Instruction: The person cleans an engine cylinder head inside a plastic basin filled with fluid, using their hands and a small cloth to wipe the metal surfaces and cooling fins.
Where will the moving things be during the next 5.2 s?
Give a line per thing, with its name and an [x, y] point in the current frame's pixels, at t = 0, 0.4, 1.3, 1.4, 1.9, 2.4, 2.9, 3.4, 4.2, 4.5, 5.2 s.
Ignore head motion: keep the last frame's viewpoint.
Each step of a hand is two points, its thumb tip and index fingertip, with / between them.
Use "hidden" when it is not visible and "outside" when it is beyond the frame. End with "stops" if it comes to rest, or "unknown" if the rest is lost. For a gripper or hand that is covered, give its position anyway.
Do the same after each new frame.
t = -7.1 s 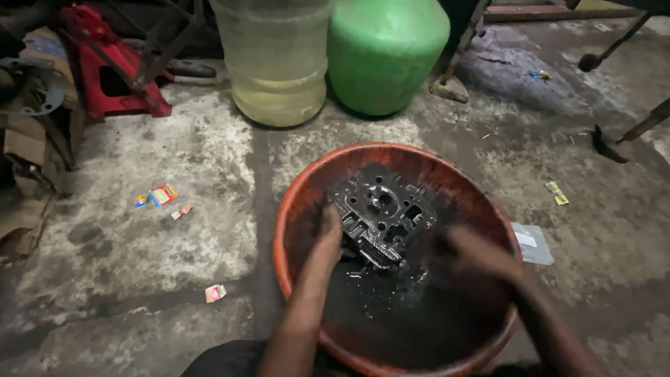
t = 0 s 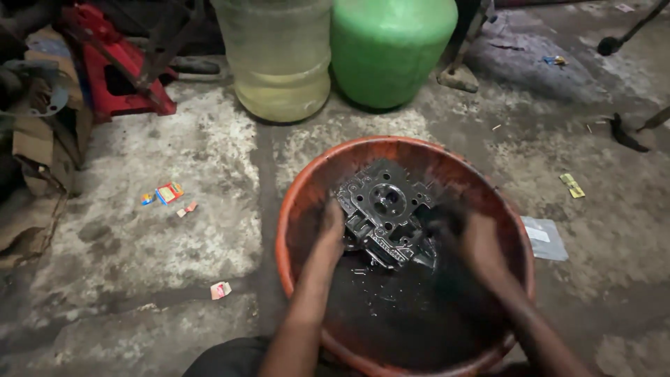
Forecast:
finned metal engine cylinder head: hidden [383, 213] [381, 214] [386, 213] [382, 206] [387, 216] [395, 211] [435, 188] [446, 198] stops
small dark cloth: [443, 225] [437, 223] [420, 240] [406, 247] [397, 214] [453, 236] [445, 238] [467, 221] [461, 232] stops
right hand: [438, 228]/[436, 214] [429, 221]/[428, 202] [413, 242]/[418, 221] [404, 254]/[408, 230] [391, 218]/[396, 196] [459, 216]/[455, 225] [458, 198]/[441, 189] [489, 200]/[467, 190] [482, 205]/[461, 197] [480, 207]/[459, 198] [482, 201]/[456, 193]

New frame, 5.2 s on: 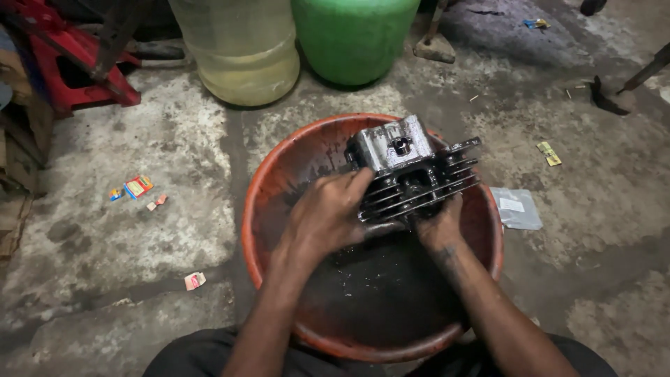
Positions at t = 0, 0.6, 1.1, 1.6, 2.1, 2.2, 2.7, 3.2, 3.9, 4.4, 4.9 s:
finned metal engine cylinder head: [412, 174] [413, 175] [407, 164] [404, 166] [407, 170] [405, 171] [394, 184] [365, 208] [351, 228] [329, 208] [334, 204]
small dark cloth: [427, 208] [426, 211] [444, 197] [454, 194] [451, 198] [449, 198] [435, 203] [385, 235] [413, 209] [405, 225] [388, 232]
left hand: [387, 218]/[376, 182] [390, 220]/[370, 190] [362, 208]/[358, 168] [362, 205]/[348, 177] [348, 210]/[348, 173] [349, 211]/[348, 177] [378, 216]/[350, 177] [380, 206]/[348, 177] [369, 195]/[329, 180] [324, 173]/[308, 180] [313, 183]/[307, 173]
right hand: [449, 172]/[425, 166] [448, 172]/[425, 168] [467, 163]/[452, 159] [474, 146]/[467, 151] [470, 162]/[465, 162] [467, 163]/[464, 162] [446, 170]/[425, 166] [396, 214]/[383, 214] [404, 211]/[419, 207] [412, 213]/[414, 215] [392, 247]/[385, 226]

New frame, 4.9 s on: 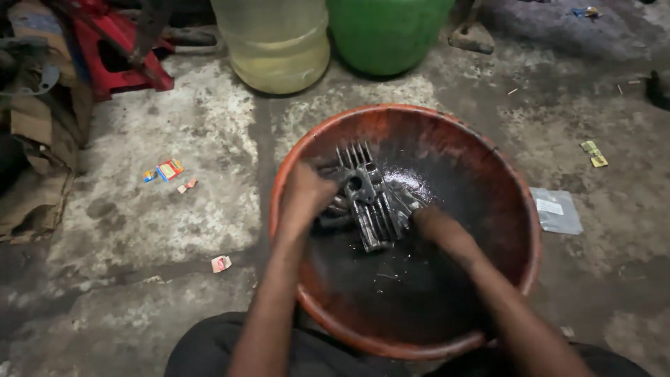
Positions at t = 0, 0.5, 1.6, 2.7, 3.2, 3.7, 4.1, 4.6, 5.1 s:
small dark cloth: [415, 228] [436, 176] [424, 184] [428, 176] [377, 206] [394, 216] [449, 193] [425, 228] [406, 199]
right hand: [418, 244]/[411, 222] [408, 201]/[416, 161] [396, 214]/[405, 194] [410, 187]/[421, 159] [370, 212]/[389, 185] [405, 240]/[398, 194] [444, 198]/[452, 190] [438, 204]/[438, 202] [403, 205]/[412, 181]

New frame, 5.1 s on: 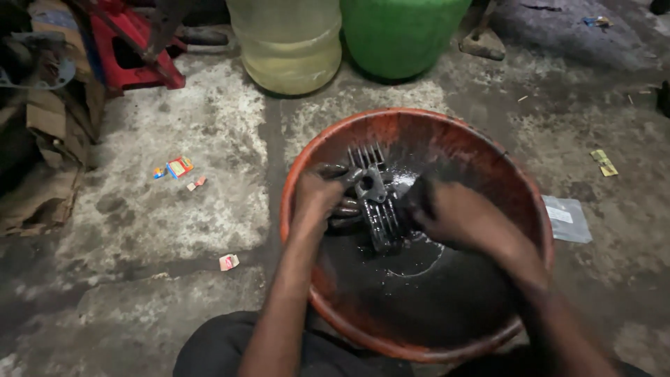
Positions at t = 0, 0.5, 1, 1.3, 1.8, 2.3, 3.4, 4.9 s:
finned metal engine cylinder head: [371, 197] [369, 194] [372, 194] [374, 196] [381, 194] [397, 185] [414, 178] [414, 177]
small dark cloth: [418, 201] [418, 193] [435, 234] [424, 234] [443, 174] [460, 170] [473, 207] [487, 208]
left hand: [356, 175]/[347, 169] [352, 175]/[351, 169] [353, 174]/[351, 170] [356, 175]/[350, 169] [364, 177]/[358, 166] [397, 189]/[376, 143] [413, 203]/[364, 148] [404, 201]/[364, 155]
right hand: [415, 207]/[424, 183] [408, 202]/[419, 187] [440, 229]/[451, 227] [425, 246]/[437, 246] [423, 189]/[434, 152] [450, 163]/[473, 147] [469, 196]/[476, 178] [491, 198]/[492, 188]

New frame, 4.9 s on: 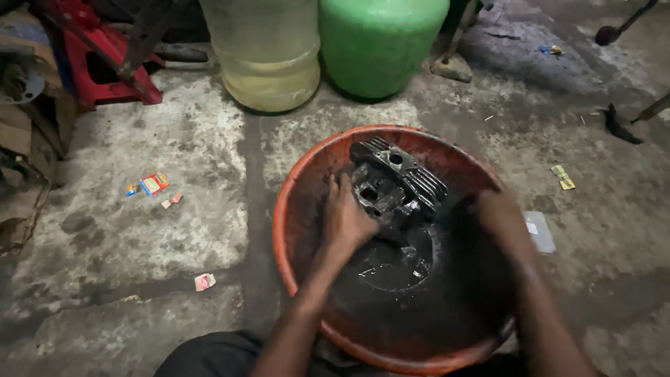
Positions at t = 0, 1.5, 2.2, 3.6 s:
small dark cloth: [464, 217] [403, 170] [438, 162] [443, 231]
right hand: [467, 207]/[468, 199] [416, 183]/[413, 159] [443, 163]/[442, 142] [451, 244]/[457, 235]

